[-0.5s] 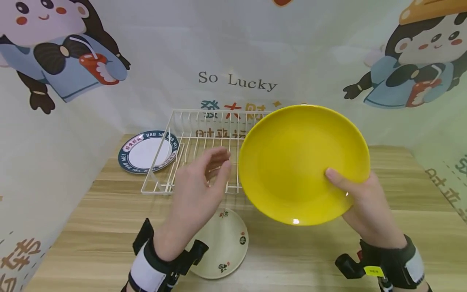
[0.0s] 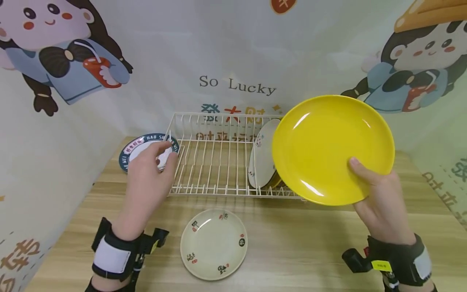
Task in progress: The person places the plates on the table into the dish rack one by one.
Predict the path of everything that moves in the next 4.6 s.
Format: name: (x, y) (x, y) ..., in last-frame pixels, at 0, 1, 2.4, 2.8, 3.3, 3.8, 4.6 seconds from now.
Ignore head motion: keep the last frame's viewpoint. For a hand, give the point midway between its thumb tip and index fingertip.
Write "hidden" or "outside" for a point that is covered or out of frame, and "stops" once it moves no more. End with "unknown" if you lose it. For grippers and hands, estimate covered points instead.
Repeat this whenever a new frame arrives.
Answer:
yellow plate: (333, 150) hidden (262, 142) (258, 146) (256, 151) stops
left hand: (173, 149) (156, 162) stops

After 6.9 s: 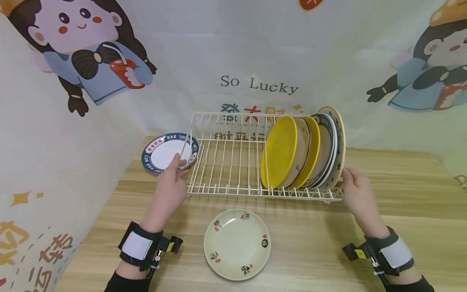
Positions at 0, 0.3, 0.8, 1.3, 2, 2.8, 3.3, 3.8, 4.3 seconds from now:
white plate with teal lettered rim: (170, 153) (170, 153) (170, 153) (170, 153) (170, 153) (170, 154) (168, 156) (143, 136) (156, 103)
left hand: (177, 162) (177, 159) (143, 161) (141, 168) (148, 166) (155, 168) (156, 171) (135, 154) (142, 128)

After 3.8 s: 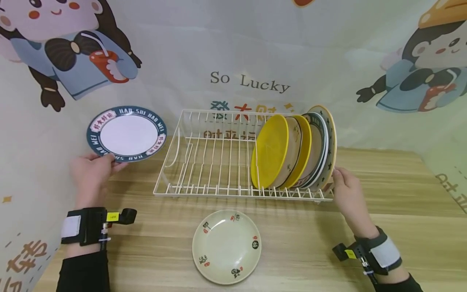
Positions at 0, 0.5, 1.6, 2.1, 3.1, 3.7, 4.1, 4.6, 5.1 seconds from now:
white plate with teal lettered rim: (127, 134) (139, 98) (240, 125) (284, 162) (295, 177) (293, 179) (292, 179) (301, 176) (312, 168)
left hand: (118, 153) (124, 126) (202, 145) (233, 165) (243, 174) (243, 175) unknown
right hand: (319, 168) (319, 168) (337, 156) (315, 170) (303, 175) (301, 173) (301, 174) (311, 169) (321, 163)

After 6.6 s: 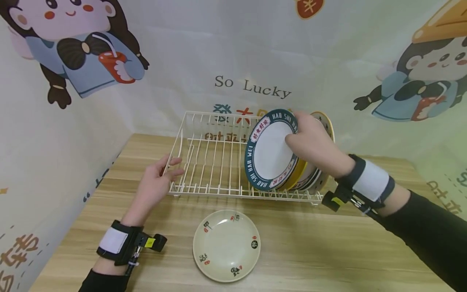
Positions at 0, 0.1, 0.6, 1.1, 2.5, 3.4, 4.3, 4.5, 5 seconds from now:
white plate with teal lettered rim: (272, 150) (271, 149) (267, 149) (260, 156) stops
left hand: (173, 160) (174, 159) (179, 162) (178, 162) (173, 161) (173, 161) (171, 161) (170, 160) (201, 186)
right hand: (282, 125) (280, 125) (266, 130) (257, 129) (260, 122) (327, 158) (315, 169) stops

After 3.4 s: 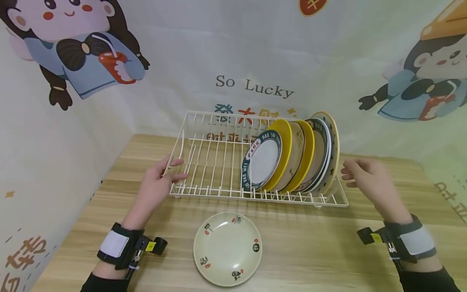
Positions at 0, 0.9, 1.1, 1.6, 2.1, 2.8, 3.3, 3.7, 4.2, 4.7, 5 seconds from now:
left hand: (174, 162) (172, 162) (171, 161) (202, 188) (215, 217) (208, 222) stops
right hand: (331, 159) (319, 170) stops

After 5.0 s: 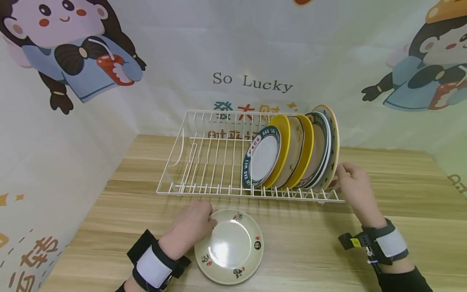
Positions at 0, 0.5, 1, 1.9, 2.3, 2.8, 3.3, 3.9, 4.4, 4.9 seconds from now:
cream plate with small motifs: (228, 247) (236, 248) (248, 251) (252, 227) (259, 211) (264, 208) (267, 209) (268, 211) (268, 211) (280, 199)
left hand: (209, 217) (218, 215) (226, 216) (225, 198) (225, 189) (227, 188) (230, 188) (232, 190) (232, 192) (189, 164)
right hand: (321, 164) (321, 165) (321, 164) (344, 154) (292, 177) (273, 190) (267, 195) (265, 203) (266, 204) (276, 192)

